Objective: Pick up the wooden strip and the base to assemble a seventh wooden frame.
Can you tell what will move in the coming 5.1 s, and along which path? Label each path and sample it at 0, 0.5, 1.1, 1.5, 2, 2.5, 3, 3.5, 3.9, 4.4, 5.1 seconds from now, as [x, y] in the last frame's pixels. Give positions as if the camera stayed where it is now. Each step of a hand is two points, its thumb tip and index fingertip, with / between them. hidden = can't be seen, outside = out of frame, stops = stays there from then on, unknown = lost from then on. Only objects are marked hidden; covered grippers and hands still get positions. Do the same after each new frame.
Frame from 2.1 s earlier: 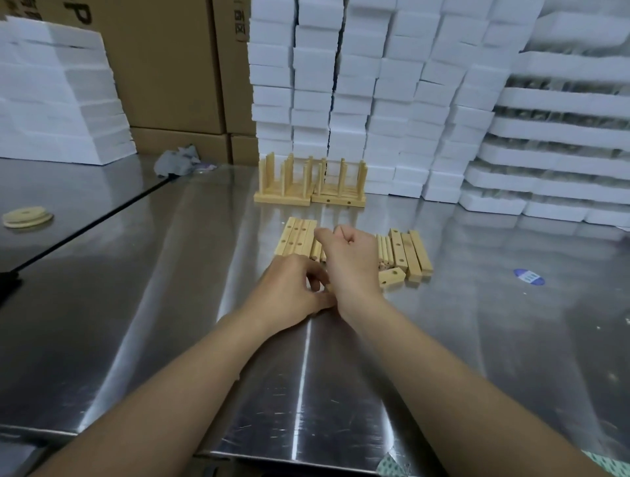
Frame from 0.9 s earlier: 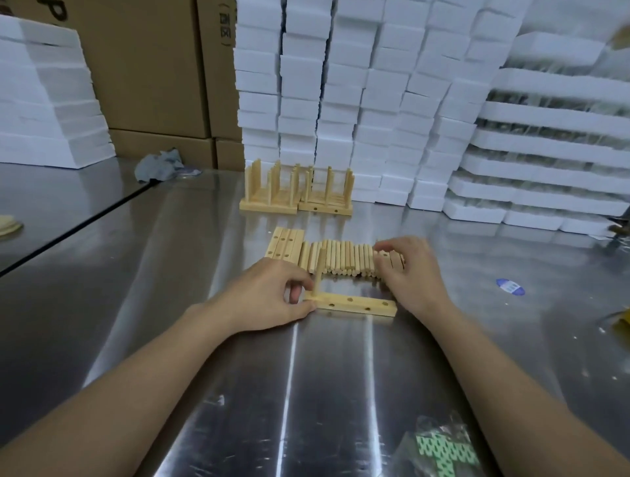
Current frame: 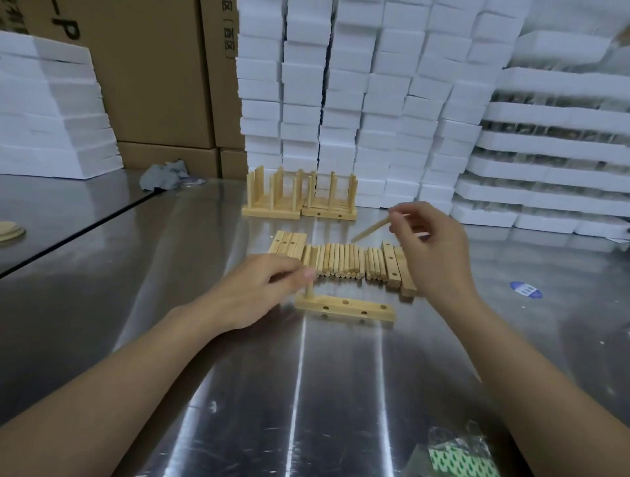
thin wooden dowel: [371, 230] [330, 242] [316, 239] [338, 261] [359, 276] [357, 276] [357, 276] [357, 276] [356, 276] [339, 272] [339, 272]
left hand: [312, 265]/[312, 285] [299, 238]/[304, 233] [296, 236]/[299, 221] [317, 268]/[328, 227] [325, 291]/[331, 231] [320, 301]/[330, 245] [321, 299]/[333, 252] [322, 305]/[331, 264] [323, 307]/[329, 273] [309, 305]/[315, 283] [305, 303]/[309, 284]
right hand: [398, 215]/[391, 214] [358, 250]/[352, 239] [337, 250]/[345, 246] [338, 263]/[337, 267] [366, 282]/[353, 278] [355, 281]/[347, 275] [346, 266]/[355, 265] [343, 276]/[356, 269] [340, 273]/[360, 271] [391, 261]/[389, 252] [424, 219]/[411, 219]

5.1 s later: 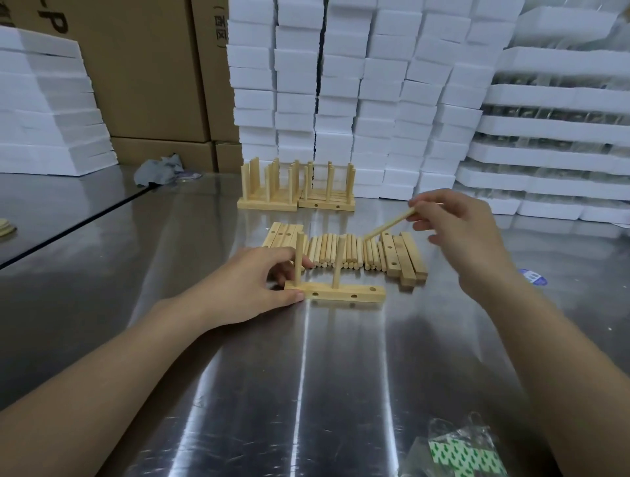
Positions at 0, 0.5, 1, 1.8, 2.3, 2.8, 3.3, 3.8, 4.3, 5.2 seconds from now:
wooden base bar with holes: [336, 292] [332, 291] [331, 292] [330, 291] [330, 289] [329, 289] [329, 290] [329, 290] [324, 277] [329, 206]
thin wooden dowel: [298, 260] [298, 260] [298, 260] [298, 260] [298, 260] [298, 260] [298, 260] [298, 260] [272, 242] [296, 178]
thin wooden dowel: [339, 263] [339, 263] [339, 263] [339, 263] [339, 263] [339, 263] [339, 263] [339, 263] [333, 252] [331, 189]
thin wooden dowel: [389, 224] [385, 258] [371, 261] [375, 263] [372, 258] [372, 260] [370, 259] [373, 260] [375, 255] [355, 191]
left hand: [301, 295]/[305, 275] [300, 293]/[308, 269] [298, 292]/[306, 269] [299, 291]/[307, 268] [298, 292]/[308, 266] [299, 293]/[304, 277] [299, 294]/[300, 285] [300, 295]/[304, 282] [296, 275]/[302, 262] [241, 231]/[250, 222]
right hand: [423, 204]/[409, 205] [396, 222]/[382, 220] [378, 229]/[367, 228] [383, 232]/[373, 228] [366, 247]/[365, 243] [360, 252]/[381, 255] [358, 253]/[368, 256] [363, 259]/[366, 258] [361, 258]/[368, 264] [356, 189]/[362, 197]

